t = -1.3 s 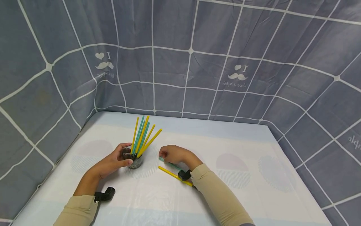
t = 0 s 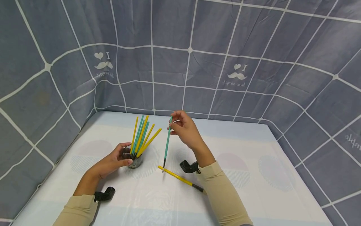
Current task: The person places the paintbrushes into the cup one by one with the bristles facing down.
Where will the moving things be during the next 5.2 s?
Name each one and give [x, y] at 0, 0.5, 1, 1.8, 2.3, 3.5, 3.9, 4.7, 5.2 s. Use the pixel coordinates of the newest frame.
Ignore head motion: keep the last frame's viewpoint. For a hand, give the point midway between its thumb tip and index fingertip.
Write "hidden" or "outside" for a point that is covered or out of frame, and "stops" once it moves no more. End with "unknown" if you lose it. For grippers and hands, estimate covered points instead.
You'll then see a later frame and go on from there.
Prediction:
teal paintbrush: [167, 145] [161, 131] [151, 136] [145, 142] hidden hidden hidden hidden hidden
right hand: [168, 120] [174, 113] [163, 121] [155, 125] [163, 129] [160, 165] stops

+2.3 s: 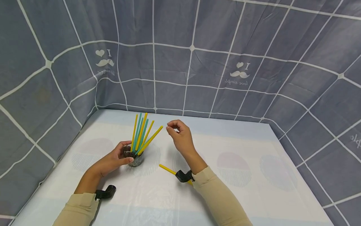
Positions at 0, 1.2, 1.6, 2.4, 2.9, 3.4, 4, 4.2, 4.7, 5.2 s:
thick yellow paintbrush: [175, 174] [175, 174] [175, 174] [179, 176] [181, 175] [182, 169] [177, 156] [177, 153] [173, 141] [170, 134]
right hand: [164, 127] [161, 164] [161, 164] [161, 168] [162, 165] [162, 154] [166, 136] [168, 131] [177, 118] [182, 113]

